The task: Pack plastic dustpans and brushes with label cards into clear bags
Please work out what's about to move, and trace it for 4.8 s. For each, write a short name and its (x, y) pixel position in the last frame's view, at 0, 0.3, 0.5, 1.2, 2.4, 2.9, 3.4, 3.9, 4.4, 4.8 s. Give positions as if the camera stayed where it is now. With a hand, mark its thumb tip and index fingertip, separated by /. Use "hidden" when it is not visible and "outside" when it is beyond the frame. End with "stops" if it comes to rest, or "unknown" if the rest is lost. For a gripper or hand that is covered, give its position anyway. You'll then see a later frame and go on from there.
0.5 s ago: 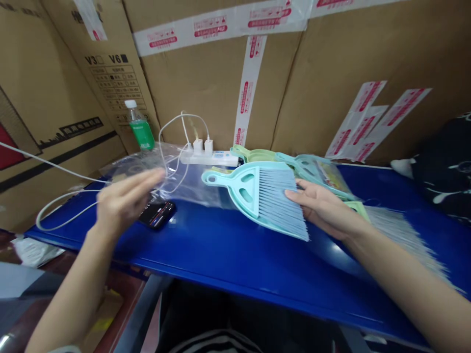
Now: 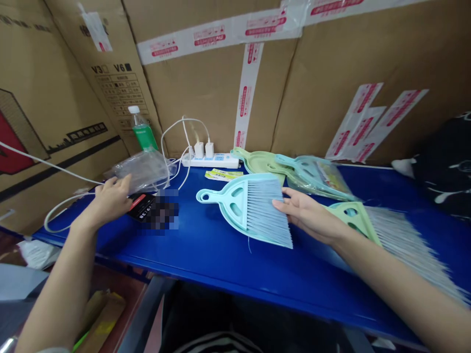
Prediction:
light blue dustpan: (254, 210) (254, 212) (257, 210) (259, 182) (267, 165) stops
light blue hand brush: (246, 204) (246, 207) (251, 206) (273, 203) (360, 199) (356, 198) (356, 199) (355, 195) (363, 193) (351, 201)
light blue dustpan: (318, 175) (318, 175) (318, 175) (318, 175) (318, 175) (318, 175) (318, 175) (318, 175) (318, 160) (261, 176)
light blue hand brush: (315, 172) (315, 172) (315, 172) (315, 172) (315, 172) (315, 172) (315, 172) (315, 172) (312, 157) (253, 172)
clear plastic bag: (324, 177) (324, 177) (324, 177) (324, 177) (324, 177) (324, 177) (324, 177) (324, 177) (324, 165) (265, 182)
yellow-green label card: (333, 177) (333, 177) (333, 177) (333, 177) (333, 177) (333, 177) (333, 177) (333, 177) (328, 162) (271, 176)
left hand: (133, 191)/(142, 178) (201, 213)/(204, 191) (219, 206)/(217, 201) (232, 202)/(231, 195) (247, 153)/(254, 150) (244, 153)/(255, 151) (244, 155)/(253, 151) (280, 154)/(294, 144) (287, 152)/(300, 152) (218, 171)/(241, 165)
right hand: (265, 201)/(261, 190) (263, 205)/(256, 192) (271, 197)/(262, 187) (260, 221)/(269, 230) (336, 212)/(356, 227) (331, 214)/(354, 225) (333, 217)/(353, 225) (343, 215)/(352, 223) (333, 210)/(350, 221) (323, 201)/(342, 211)

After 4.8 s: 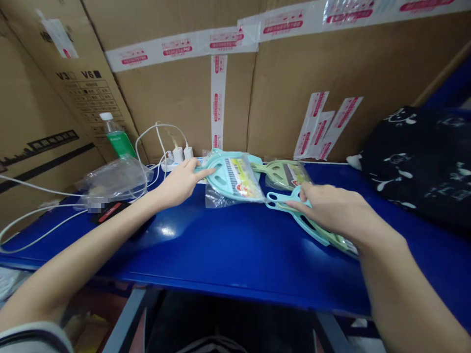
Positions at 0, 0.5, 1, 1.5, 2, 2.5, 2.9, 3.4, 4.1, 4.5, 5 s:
light blue dustpan: (232, 178) (213, 207) (208, 211) (211, 213) (212, 215) (215, 218) (209, 225) (204, 227) (201, 210) (207, 213) (215, 197)
light blue hand brush: (226, 175) (207, 204) (204, 207) (207, 209) (207, 210) (209, 213) (205, 219) (201, 222) (197, 205) (203, 207) (212, 189)
clear plastic bag: (235, 183) (215, 214) (212, 217) (220, 220) (221, 220) (226, 223) (223, 228) (220, 232) (215, 216) (219, 221) (174, 202)
yellow-green label card: (241, 177) (224, 207) (222, 211) (227, 214) (229, 216) (241, 219) (252, 189) (202, 178) (195, 179) stops
left hand: (192, 176)/(215, 169) (174, 210)/(200, 200) (174, 212)/(198, 203) (176, 212)/(200, 205) (174, 212)/(201, 206) (176, 214)/(203, 208) (177, 216)/(200, 215) (177, 220)/(197, 220) (171, 207)/(191, 202) (180, 210)/(197, 202) (146, 206)/(168, 198)
right hand: (286, 198)/(301, 205) (235, 212)/(241, 210) (247, 216)/(241, 218) (244, 209)/(249, 218) (243, 205)/(238, 205) (239, 217)/(237, 191) (259, 189)/(252, 161) (206, 174)/(194, 169) (232, 200)/(230, 192) (229, 206)/(227, 197) (240, 191)/(237, 185)

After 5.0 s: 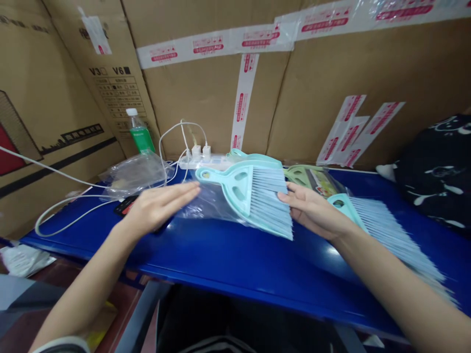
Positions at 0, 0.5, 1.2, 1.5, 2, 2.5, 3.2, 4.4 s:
light blue dustpan: (255, 198) (244, 208) (253, 210) (261, 192) (269, 159) (257, 160) (266, 166) (266, 167)
light blue hand brush: (249, 189) (238, 203) (247, 206) (264, 199) (334, 175) (357, 192) (348, 199) (354, 200)
clear plastic bag: (206, 199) (133, 172) stops
left hand: (177, 201)/(198, 194) (119, 189)/(127, 186) (218, 208)/(223, 188) (235, 205)/(241, 179) (243, 159)/(243, 149) (235, 150)/(238, 148) (243, 152)/(254, 148) (253, 156)/(250, 156)
right hand: (273, 194)/(264, 186) (259, 204)/(253, 191) (278, 191)/(267, 185) (252, 227)/(256, 226) (306, 181)/(307, 193) (335, 184)/(342, 204) (328, 211)/(348, 218) (334, 211)/(350, 220)

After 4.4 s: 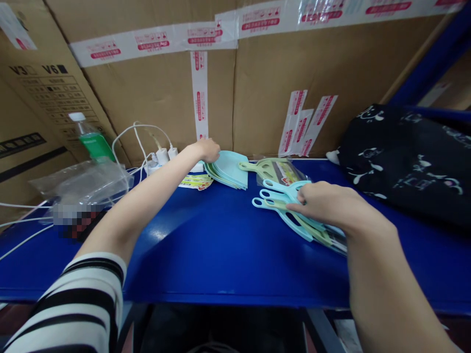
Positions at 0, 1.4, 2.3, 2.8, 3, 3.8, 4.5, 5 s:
light blue hand brush: (298, 190) (298, 194) (280, 195) (286, 193) (292, 193) (267, 205) stops
light green dustpan: (275, 172) (214, 193) (206, 236) (205, 235) (206, 235) (207, 235) (202, 229) (203, 231)
green brush with grey bristles: (273, 170) (206, 190) (198, 231) (198, 229) (198, 230) (198, 230) (195, 225) (195, 226)
clear plastic bag: (281, 173) (219, 196) (211, 240) (212, 239) (212, 239) (212, 238) (210, 233) (211, 233)
yellow-green label card: (286, 172) (225, 191) (215, 236) (216, 234) (216, 235) (216, 235) (212, 230) (212, 231)
green brush with grey bristles: (311, 227) (305, 225) (285, 216) (302, 228) (304, 227) hidden hidden (301, 236)
left hand: (216, 157)/(215, 156) (174, 193)/(197, 183) (157, 235)/(190, 220) (156, 234)/(191, 220) (157, 233)/(190, 221) (157, 233)/(189, 222) (154, 231)/(185, 218) (156, 231)/(186, 219)
right hand: (287, 202)/(301, 208) (282, 201)/(300, 210) (283, 213)/(291, 215) (289, 210)/(299, 213) (296, 212)/(305, 213) (237, 208)/(241, 208) (229, 219)/(235, 222) (223, 217)/(234, 225)

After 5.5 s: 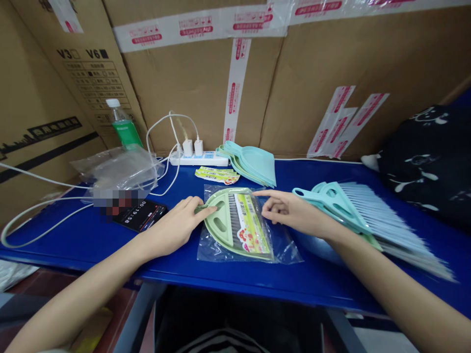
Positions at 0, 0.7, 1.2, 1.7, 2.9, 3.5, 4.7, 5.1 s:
light green dustpan: (235, 223) (236, 222) (240, 227) (237, 234) (233, 216) (233, 206) (245, 195) (237, 207)
green brush with grey bristles: (229, 218) (229, 218) (232, 221) (230, 227) (227, 211) (225, 202) (238, 190) (228, 205)
clear plastic bag: (247, 226) (246, 224) (250, 229) (247, 239) (243, 219) (237, 213) (114, 147) (121, 169)
yellow-green label card: (250, 224) (248, 221) (263, 223) (241, 177) (214, 173) stops
left hand: (189, 218)/(216, 209) (189, 218)/(216, 209) (191, 220)/(219, 212) (187, 225)/(215, 220) (184, 213)/(209, 207) (191, 205)/(208, 199) (76, 185)/(99, 165) (113, 182)/(112, 174)
right hand: (259, 212)/(252, 203) (259, 204)/(260, 197) (254, 213)/(253, 188) (236, 173)/(227, 156) (238, 172)/(235, 174) (252, 187)/(252, 191) (257, 185)/(252, 177) (247, 197)/(243, 187)

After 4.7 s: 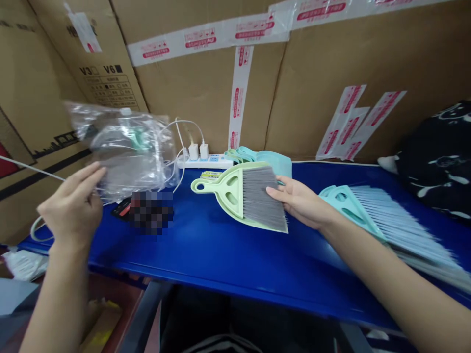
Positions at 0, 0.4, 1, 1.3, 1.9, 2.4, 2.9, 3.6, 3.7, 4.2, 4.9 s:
light blue hand brush: (353, 206) (353, 206) (353, 206) (353, 206) (353, 206) (353, 206) (353, 206) (353, 206) (353, 206) (343, 208) (346, 205)
light green dustpan: (249, 198) (241, 210) (247, 202) (248, 191) (258, 183) (261, 163) (274, 163) (273, 164) (273, 164) (272, 165) (277, 165)
green brush with grey bristles: (241, 192) (232, 207) (238, 198) (245, 197) (252, 194) (283, 186) (362, 191) (358, 195) (359, 196) (357, 200) (358, 194)
clear plastic bag: (127, 152) (132, 171) stops
left hand: (94, 186)/(113, 168) (125, 183)/(124, 177) (213, 202)/(213, 191) (222, 206)/(219, 191) (232, 207)/(226, 190) (230, 177)/(229, 165) (259, 152)/(257, 148) (252, 153)/(254, 149) (252, 153)/(254, 149) (253, 155)/(253, 151) (252, 223)/(256, 224)
right hand: (261, 188)/(256, 179) (250, 200)/(247, 190) (272, 182)/(267, 171) (237, 232)/(244, 223) (242, 220)/(248, 220) (276, 198)/(281, 204) (350, 192)/(360, 205) (335, 206)/(367, 219) (338, 206)/(373, 223) (334, 208)/(337, 194) (336, 213)/(329, 192)

